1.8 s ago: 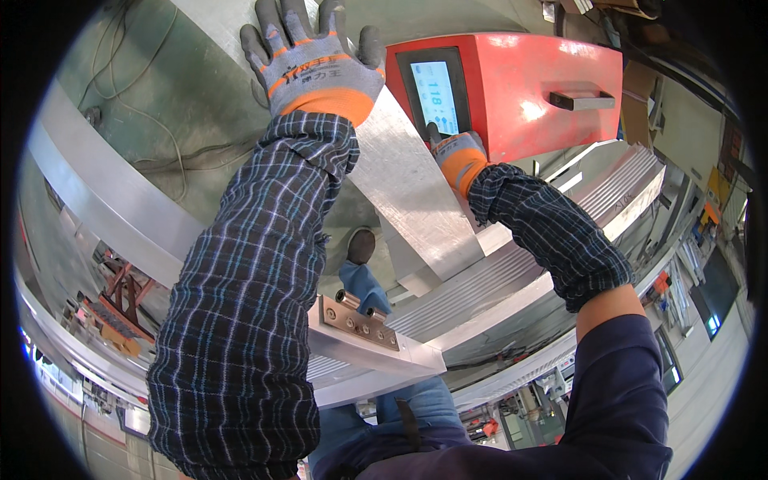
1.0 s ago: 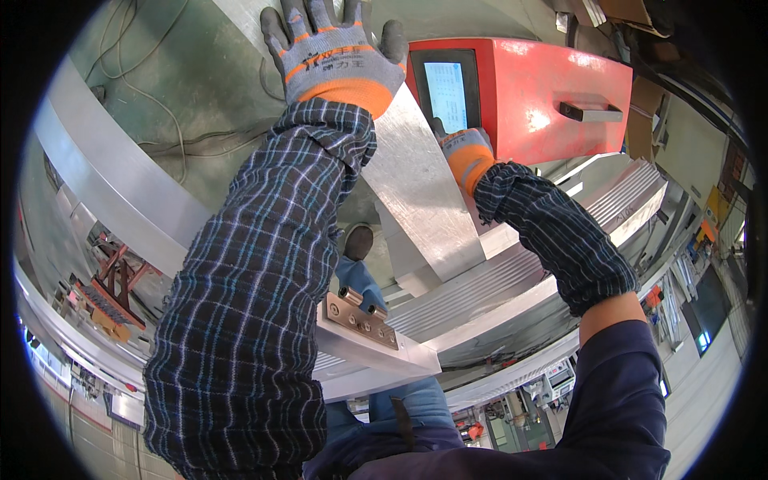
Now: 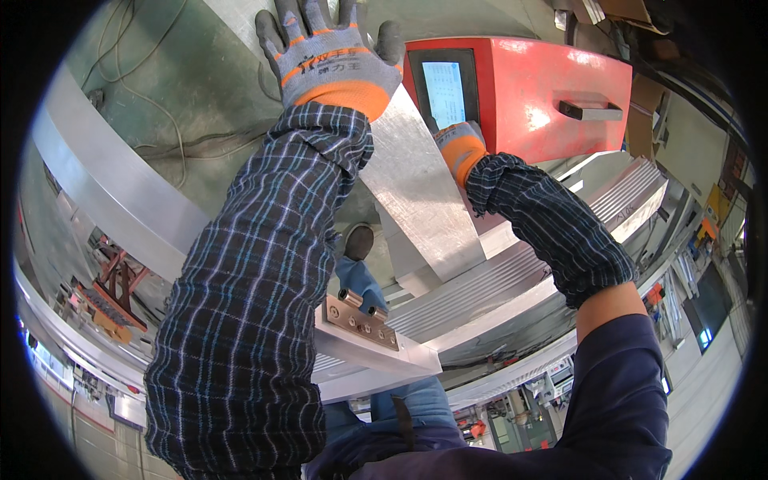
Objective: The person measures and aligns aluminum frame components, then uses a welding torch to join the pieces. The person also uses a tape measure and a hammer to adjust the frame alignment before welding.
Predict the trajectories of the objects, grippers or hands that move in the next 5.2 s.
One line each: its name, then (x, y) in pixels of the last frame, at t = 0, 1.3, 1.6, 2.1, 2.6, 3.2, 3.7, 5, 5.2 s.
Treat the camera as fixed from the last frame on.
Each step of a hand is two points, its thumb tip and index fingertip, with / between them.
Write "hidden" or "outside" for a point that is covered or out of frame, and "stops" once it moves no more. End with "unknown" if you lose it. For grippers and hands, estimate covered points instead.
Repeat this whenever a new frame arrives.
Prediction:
black and orange welding torch with sleeved hose: hidden hidden hidden (165, 403) (165, 403) (160, 397) (169, 422) outside outside
left hand: (386, 29)/(346, 1) (445, 55)/(396, 4) (397, 419)/(394, 409) (250, 430)/(241, 419) (233, 432)/(229, 425) (195, 393)/(191, 394) (209, 425)/(204, 422) outside outside
right hand: (438, 145)/(440, 146) (456, 325)/(460, 302) (437, 379)/(437, 364) (335, 433)/(326, 424) (275, 454)/(265, 447) (273, 457)/(269, 449) (250, 465)/(244, 458) unknown

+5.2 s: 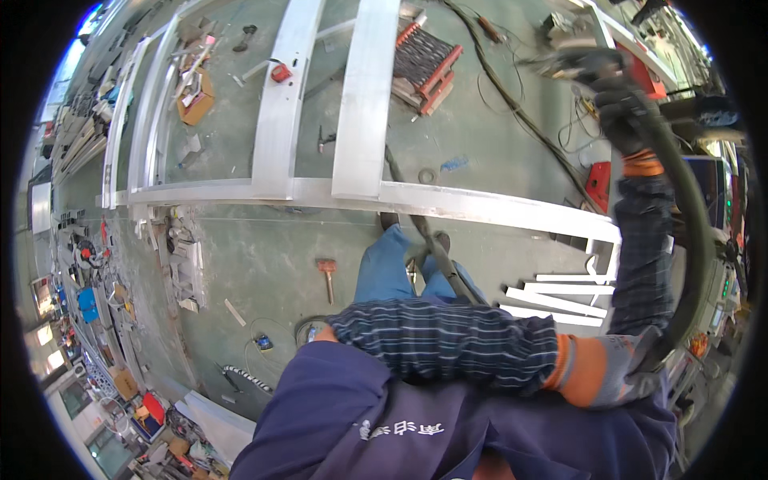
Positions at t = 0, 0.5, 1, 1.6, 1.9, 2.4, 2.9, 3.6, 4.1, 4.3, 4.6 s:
black and orange welding torch with sleeved hose: (606, 82) (457, 128) (452, 134) (453, 123) (451, 121) (484, 123) (607, 170) (666, 294) (670, 280) stops
wide plain aluminum plank: (367, 78) (360, 105) (355, 105) (618, 120) stops
left hand: (639, 382)/(629, 349) (386, 194)/(360, 179) (368, 199)/(350, 174) (397, 226)/(368, 199) (402, 227)/(379, 201) (401, 225)/(377, 198) (469, 221)/(469, 196) (608, 249)/(617, 230) (597, 252)/(609, 232) (601, 247)/(608, 229) (619, 211)/(619, 199)
right hand: (620, 78)/(618, 81) (481, 149)/(457, 154) (465, 143)/(449, 149) (471, 144)/(456, 148) (467, 143)/(452, 148) (502, 148)/(485, 153) (598, 190)/(585, 187) (642, 324)/(640, 314) (645, 306)/(646, 297) stops

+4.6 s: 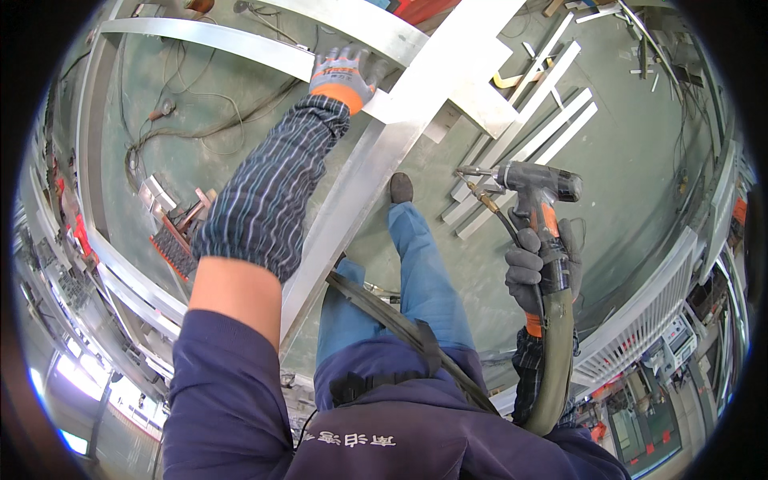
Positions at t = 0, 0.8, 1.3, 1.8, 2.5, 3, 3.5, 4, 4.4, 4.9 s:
black and orange welding torch with sleeved hose: (539, 204) (530, 226) (520, 227) (520, 224) (424, 249) (213, 285) (259, 281) (271, 254) (269, 247) (264, 295)
left hand: (375, 75)/(358, 54) (404, 132)/(397, 93) (407, 167)/(398, 124) (428, 159)/(413, 117) (334, 291)/(320, 279) (268, 340)/(266, 351) (275, 335)/(270, 343) (290, 347)/(284, 350) (394, 354)/(402, 352) (408, 352)/(413, 345)
right hand: (565, 223)/(533, 217) (555, 244)/(526, 239) (548, 242)/(519, 239) (554, 237)/(524, 244) (520, 233)/(450, 223) (260, 278)/(269, 267) (291, 283)/(266, 263) (296, 262)/(283, 238) (296, 256)/(280, 230) (304, 301)/(282, 289)

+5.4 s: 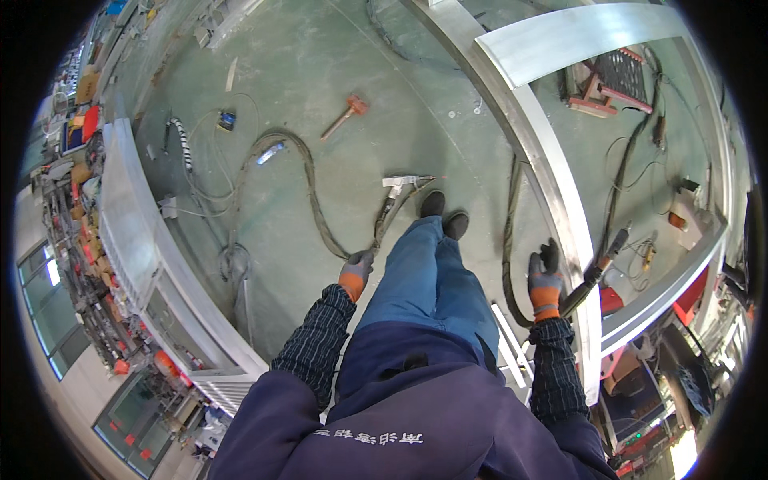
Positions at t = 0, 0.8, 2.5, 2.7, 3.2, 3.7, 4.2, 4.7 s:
left hand: (370, 255)/(371, 255) (381, 289)/(381, 286) (485, 310)/(488, 306) (456, 312)/(456, 307) (325, 287)/(334, 285) (303, 253)/(310, 254) (229, 108)/(237, 114) outside/(266, 0)
right hand: (535, 257)/(550, 241) (523, 244)/(524, 236) (451, 187)/(452, 180) (458, 173)/(461, 171) (483, 205)/(485, 209) (440, 107)/(445, 115) outside outside

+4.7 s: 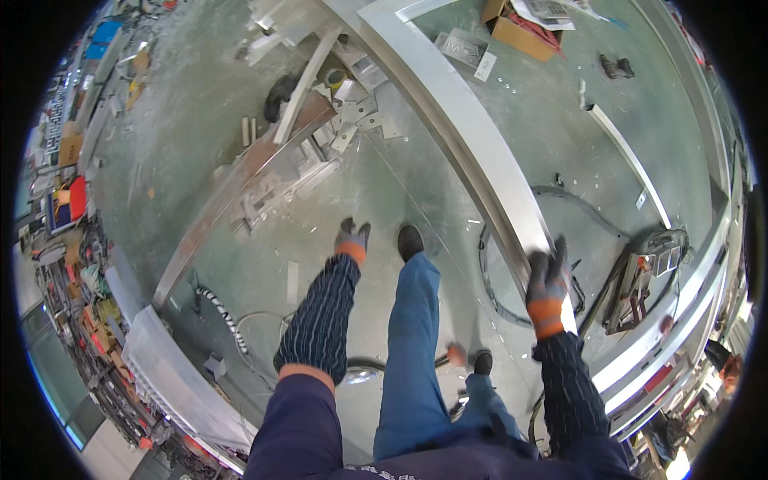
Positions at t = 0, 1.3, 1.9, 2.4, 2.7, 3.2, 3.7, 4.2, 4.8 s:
wide plain aluminum plank: (678, 336) (678, 336) (678, 336) (678, 336) (631, 363) (623, 367) (618, 367) (624, 382) (621, 374)
small metal plate with holes: hidden (417, 289) (543, 435) (580, 467) (600, 430) (587, 407) (582, 406) (588, 409) (588, 409)
left hand: (360, 229)/(341, 221) (411, 249)/(405, 264) (544, 424)/(536, 413) (584, 406)/(579, 395) (590, 382)/(584, 366) (588, 381)/(577, 373) (590, 382)/(579, 376) (610, 398)/(617, 384) (608, 389)/(620, 378)
right hand: (533, 258)/(555, 237) (520, 261)/(545, 245) (540, 441)/(551, 421) (581, 459)/(580, 452) (602, 423)/(599, 418) (586, 400)/(586, 394) (578, 402)/(577, 396) (582, 410)/(581, 405) (557, 437)/(555, 432)

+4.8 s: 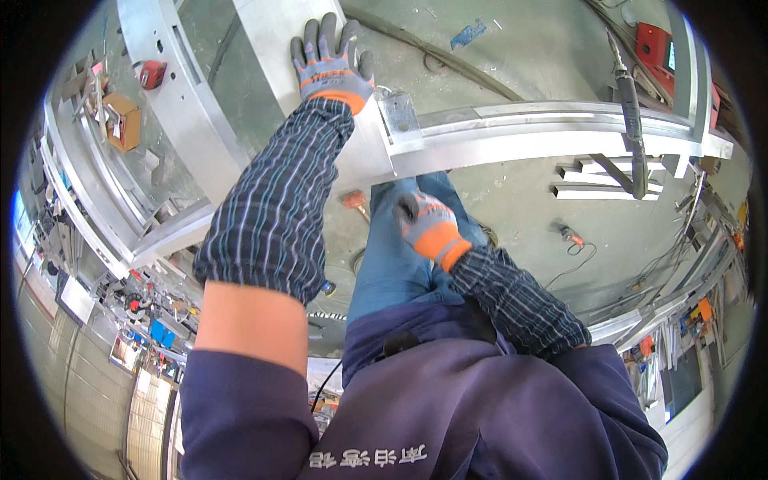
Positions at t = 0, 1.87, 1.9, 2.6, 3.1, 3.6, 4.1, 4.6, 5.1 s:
wide plain aluminum plank: (300, 54) (286, 13) stops
left hand: (366, 59)/(347, 27) (362, 58)/(348, 30) (361, 60)/(348, 32) (362, 61)/(350, 32) (361, 62)/(341, 30) (365, 58)/(344, 22) (178, 71)/(156, 64) (364, 70)/(358, 36) (348, 59)/(347, 36)
right hand: (396, 214)/(402, 203) (381, 160)/(402, 138) (381, 161)/(403, 141) (390, 216)/(400, 190) (363, 215)/(372, 196) (403, 182)/(412, 157) (377, 233)/(385, 216) (396, 265)/(402, 257) (355, 227)/(361, 221)

